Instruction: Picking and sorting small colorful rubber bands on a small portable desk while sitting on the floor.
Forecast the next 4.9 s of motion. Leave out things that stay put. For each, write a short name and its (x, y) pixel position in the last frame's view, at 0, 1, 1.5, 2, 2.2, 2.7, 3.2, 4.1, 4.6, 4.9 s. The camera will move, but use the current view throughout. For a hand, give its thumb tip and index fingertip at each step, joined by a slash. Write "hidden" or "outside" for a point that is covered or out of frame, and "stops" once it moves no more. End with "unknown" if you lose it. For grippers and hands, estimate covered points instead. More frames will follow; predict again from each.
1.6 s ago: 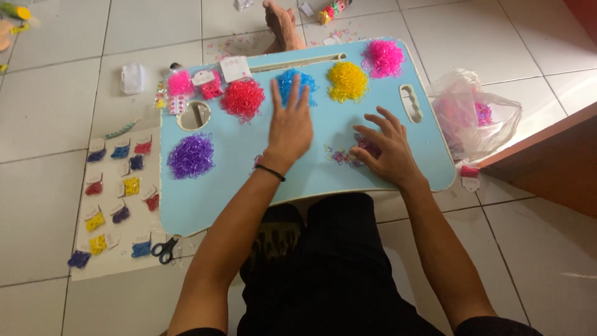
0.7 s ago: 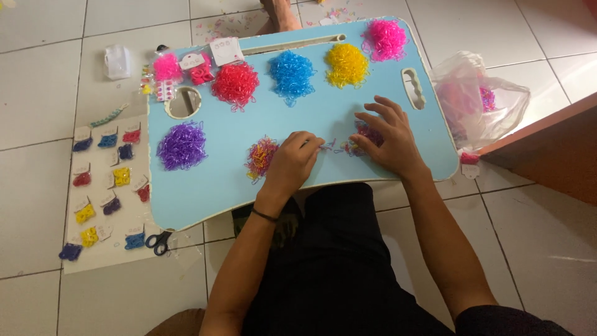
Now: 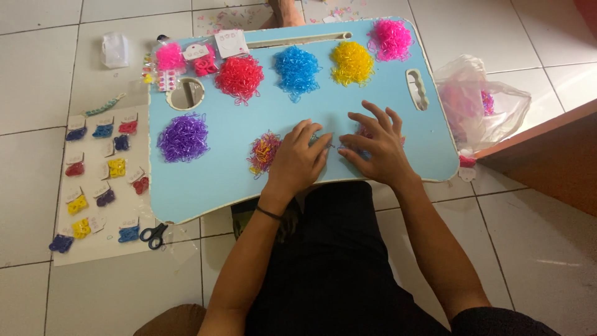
left hand: (325, 149)/(332, 134) (308, 142)/(317, 137) (307, 141)/(325, 138) (314, 146)/(325, 151) (314, 147)/(329, 141) (314, 147)/(322, 141) (318, 149)/(325, 143) (326, 151)/(332, 129) (326, 155)/(331, 145) (327, 154)/(332, 145)
right hand: (337, 150)/(339, 140) (345, 150)/(335, 144) (339, 155)/(332, 143) (334, 158)/(333, 143) (333, 159)/(336, 146) (334, 162)/(336, 148) (334, 163)/(331, 140) (335, 158)/(337, 137) (338, 155)/(340, 135) (339, 154)/(342, 135)

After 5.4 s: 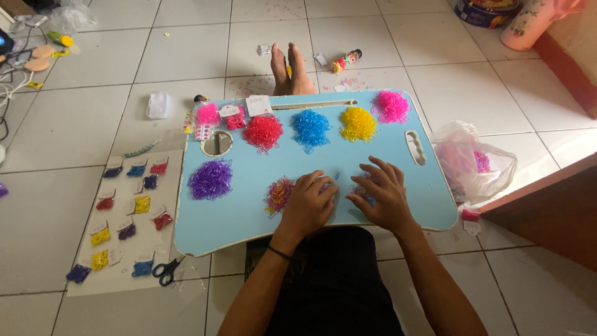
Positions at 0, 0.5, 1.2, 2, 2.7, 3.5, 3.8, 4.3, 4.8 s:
small clump of mixed-color rubber bands: hidden hidden hidden (323, 186) hidden hidden hidden (297, 195) hidden
left hand: (332, 196)/(337, 188) (333, 195)/(337, 187) (333, 195)/(337, 186) (334, 197)/(335, 188) (330, 196)/(334, 192) (321, 199)/(332, 191) (311, 188)/(313, 181) (349, 199)/(361, 189) (337, 192)/(342, 183)
right hand: (345, 196)/(350, 179) (347, 194)/(351, 179) (348, 193)/(352, 177) (348, 192)/(352, 179) (347, 194)/(352, 181) (348, 191)/(355, 183) (354, 185)/(359, 179) (375, 173)/(371, 169) (355, 184)/(358, 169)

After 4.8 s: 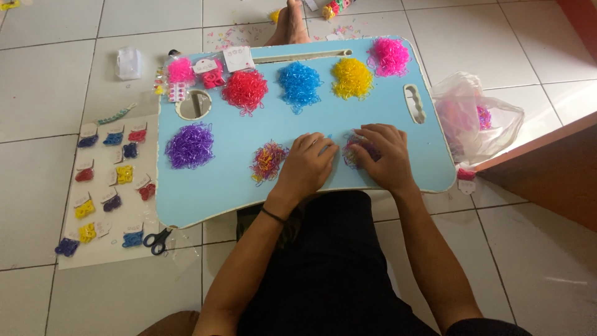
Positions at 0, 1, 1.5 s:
left hand: (331, 156)/(337, 146) (322, 145)/(330, 129) (320, 156)/(325, 147)
right hand: (351, 147)/(355, 130) (341, 156)/(345, 140) (344, 154)/(349, 139)

